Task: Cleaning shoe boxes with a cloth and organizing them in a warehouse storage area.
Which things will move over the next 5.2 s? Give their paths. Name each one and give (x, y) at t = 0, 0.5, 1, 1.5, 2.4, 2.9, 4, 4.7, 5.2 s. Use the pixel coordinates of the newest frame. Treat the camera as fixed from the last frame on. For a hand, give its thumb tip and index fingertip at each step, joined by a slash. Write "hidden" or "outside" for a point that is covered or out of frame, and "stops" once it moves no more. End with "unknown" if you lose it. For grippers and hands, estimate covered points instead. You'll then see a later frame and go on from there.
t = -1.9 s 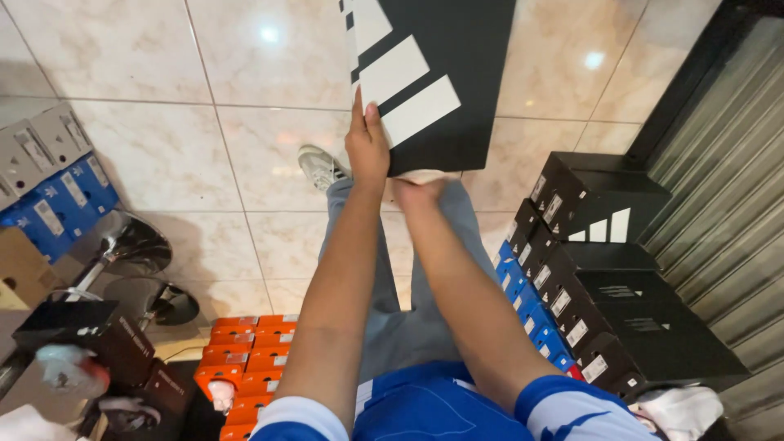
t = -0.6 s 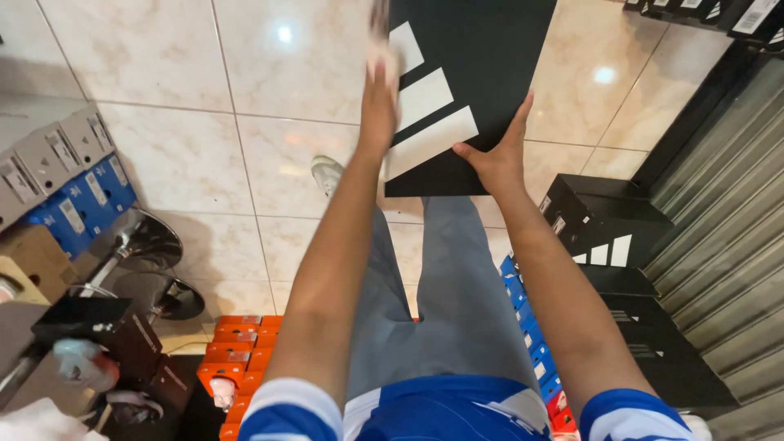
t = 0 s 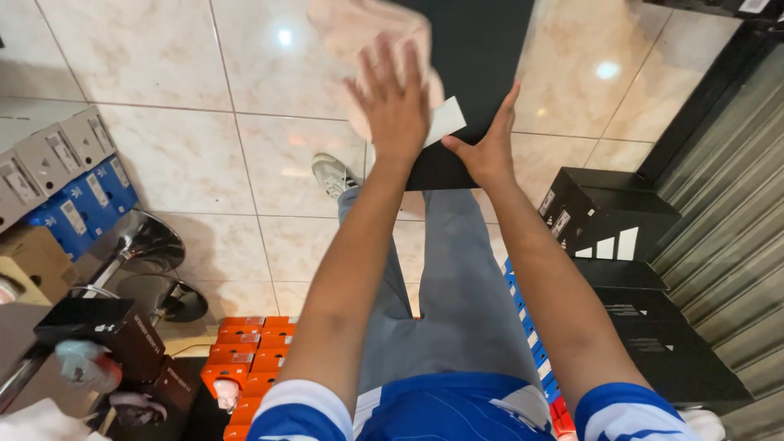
pale pink cloth: (374, 49) (347, 90) (410, 128) (563, 46) (573, 134) (563, 168) (364, 171) (374, 180) (357, 162)
black Adidas shoe box: (459, 86) (440, 91) (436, 120) (491, 114) (508, 107) (510, 115) (459, 98) (448, 117) (459, 131)
left hand: (425, 81)/(408, 46) (394, 136)/(380, 105) (399, 161)/(382, 128) (569, 81)/(559, 37) (564, 184)/(592, 150) (563, 220)/(592, 192) (378, 154)/(349, 111) (371, 162)/(371, 151) (377, 134)/(354, 128)
right hand: (447, 144)/(517, 85) (435, 141)/(509, 84) (510, 188)/(530, 114) (571, 222)/(578, 172) (574, 215)/(579, 165) (586, 222)/(589, 168) (414, 158)/(458, 112) (484, 140)/(514, 79) (487, 146)/(492, 134)

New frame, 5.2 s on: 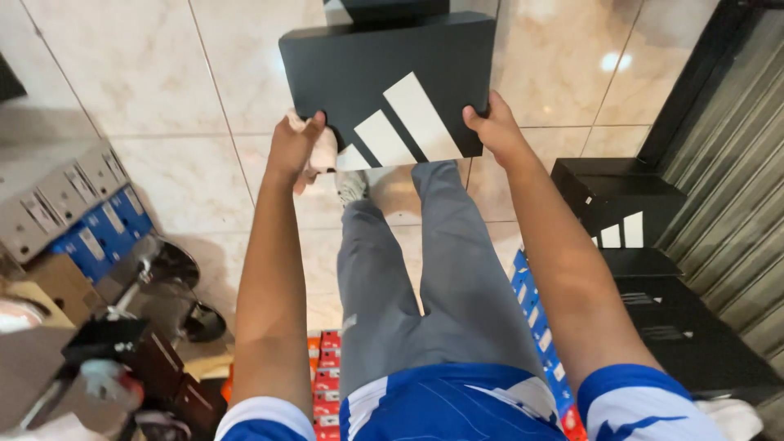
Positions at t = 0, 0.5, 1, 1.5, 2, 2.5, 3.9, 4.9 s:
pale pink cloth: (318, 149) (312, 176) (447, 246) (538, 272) (544, 263) (538, 262) (430, 187) outside
black Adidas shoe box: (392, 92) (376, 108) (540, 181) (628, 240) (635, 242) (634, 241) (664, 191) (664, 191)
black Adidas shoe box: (390, 10) (390, 10) (390, 10) (390, 10) (390, 10) (390, 10) (390, 10) (294, 115)
left hand: (328, 116)/(311, 115) (310, 141)/(310, 150) (455, 224)/(440, 227) (555, 257)/(538, 258) (565, 252)/(540, 245) (560, 251)/(535, 244) (431, 175)/(425, 161) (315, 177)/(306, 161)
right hand: (465, 108)/(471, 93) (439, 101)/(447, 67) (594, 197)/(607, 161) (681, 235)/(678, 229) (692, 237)/(692, 231) (688, 238)/(689, 231) (439, 183)/(438, 185) (291, 20)/outside

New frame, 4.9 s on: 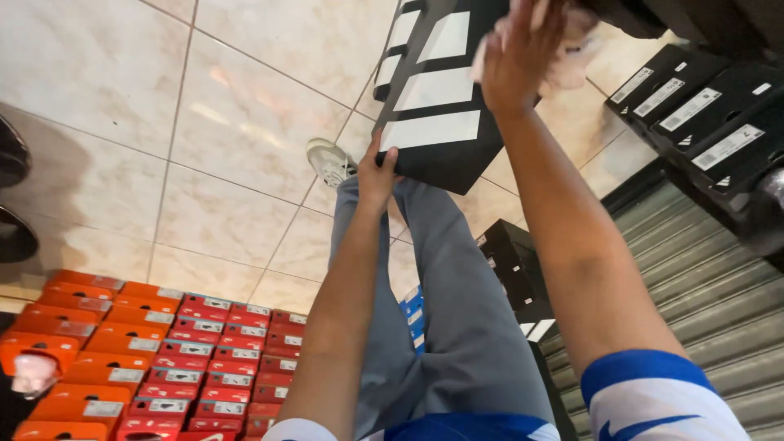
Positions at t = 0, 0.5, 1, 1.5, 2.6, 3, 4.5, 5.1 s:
pale pink cloth: (554, 49) (513, 21) (465, 63) outside (550, 28) (470, 98) (478, 139) (442, 48)
black Adidas shoe box: (459, 104) (454, 96) (482, 99) (451, 105) (441, 85) (437, 84) (431, 76) (440, 83)
left hand: (396, 151)/(381, 132) (401, 144)/(387, 129) (403, 150)/(359, 141) (397, 154)/(382, 142) (384, 148)/(374, 132) (384, 119)/(362, 97) (391, 113)/(370, 94) (393, 123)/(383, 110)
right hand: (486, 41)/(513, 5) (440, 53)/(427, 21) (398, 115)/(417, 102) outside (470, 65)/(473, 31) (419, 135)/(410, 111) (484, 145)/(500, 120) (422, 57)/(415, 21)

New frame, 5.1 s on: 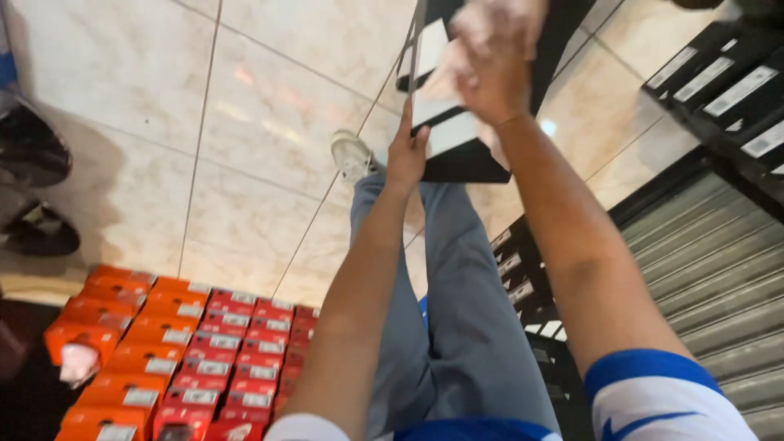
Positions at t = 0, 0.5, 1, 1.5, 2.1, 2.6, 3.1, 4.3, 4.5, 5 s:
pale pink cloth: (484, 49) (471, 127) (448, 124) (460, 195) (596, 169) (625, 106) (614, 95) (437, 172) (446, 200) (442, 158)
black Adidas shoe box: (478, 86) (480, 72) (489, 65) (491, 79) (525, 118) (527, 123) (545, 122) (506, 99) (496, 110) (517, 131)
left hand: (425, 128)/(413, 112) (417, 123)/(401, 93) (446, 133)/(412, 96) (441, 165)/(443, 150) (589, 189)/(596, 148) (619, 151)/(643, 116) (611, 125)/(622, 85) (459, 127)/(436, 137) (470, 161)/(447, 171) (466, 117)/(454, 100)
right hand: (460, 58)/(456, 20) (437, 146)/(441, 114) (467, 122)/(479, 92) (536, 129)/(551, 112) (619, 198)/(615, 168) (616, 201)/(601, 178) (620, 202)/(611, 176) (491, 144)/(553, 110) (510, 145)/(553, 100) (556, 157)/(557, 151)

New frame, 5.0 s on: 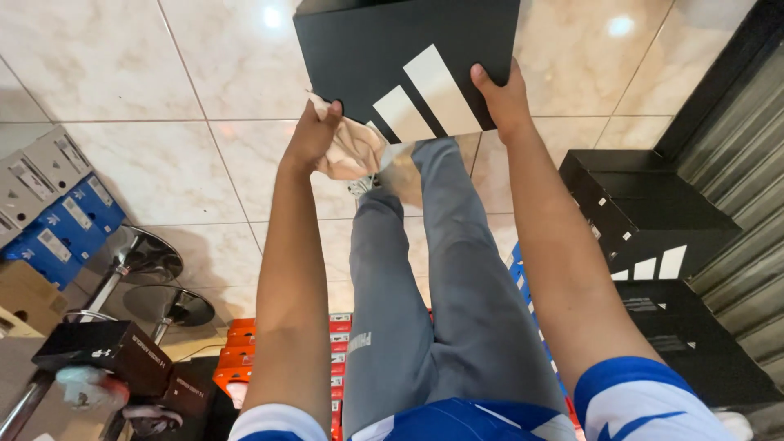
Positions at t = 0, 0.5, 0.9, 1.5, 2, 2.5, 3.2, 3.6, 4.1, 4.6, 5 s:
pale pink cloth: (349, 147) (368, 188) (440, 251) (550, 296) (578, 275) (578, 275) (579, 273) (581, 273) (591, 262) (540, 203) (487, 106)
black Adidas shoe box: (410, 71) (425, 98) (506, 164) (612, 233) (636, 226) (635, 230) (637, 231) (642, 229) (679, 221) (691, 200) (691, 200)
left hand: (336, 100)/(330, 87) (367, 156)/(353, 149) (455, 225)/(438, 218) (568, 276)/(543, 268) (602, 252)/(564, 256) (602, 251)/(563, 257) (605, 251)/(566, 255) (607, 252)/(568, 256) (607, 246)/(591, 234) (511, 184)/(514, 177) (402, 140)/(397, 130)
right hand: (476, 65)/(491, 51) (490, 112)/(513, 87) (583, 187)/(601, 159) (696, 250)/(715, 219) (718, 247)/(738, 223) (712, 248)/(727, 225) (710, 245)/(723, 224) (716, 238)/(733, 214) (752, 216)/outside (547, 234)/(565, 201) (481, 132)/(496, 101)

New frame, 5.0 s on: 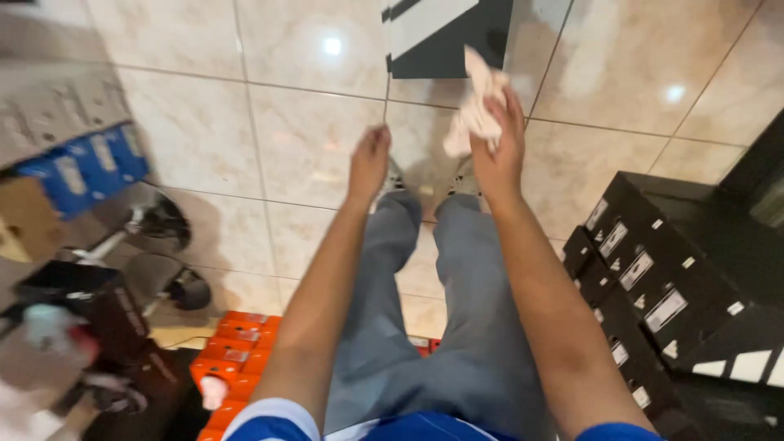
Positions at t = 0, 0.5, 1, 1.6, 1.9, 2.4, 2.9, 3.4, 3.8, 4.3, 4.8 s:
pale pink cloth: (478, 108) (439, 35) (399, 16) outside outside outside outside outside (499, 73) outside outside
black Adidas shoe box: (451, 31) (427, 14) (428, 21) (423, 25) (425, 36) (423, 50) (429, 33) (415, 22) (414, 12) (408, 51) (410, 23)
left hand: (393, 139)/(392, 132) (384, 68)/(361, 40) (382, 79)/(367, 53) (431, 85)/(422, 42) (432, 87)/(423, 43) (383, 55)/(370, 25) (365, 41)/(357, 13) (353, 46)/(339, 18) (356, 42)/(340, 16) (416, 126)/(415, 95) (448, 102)/(440, 51)
right hand: (472, 135)/(487, 101) (385, 66)/(386, 22) (373, 66)/(354, 25) outside outside (426, 21)/outside (403, 50)/(391, 2) outside (491, 46)/(501, 29) (470, 8)/outside outside

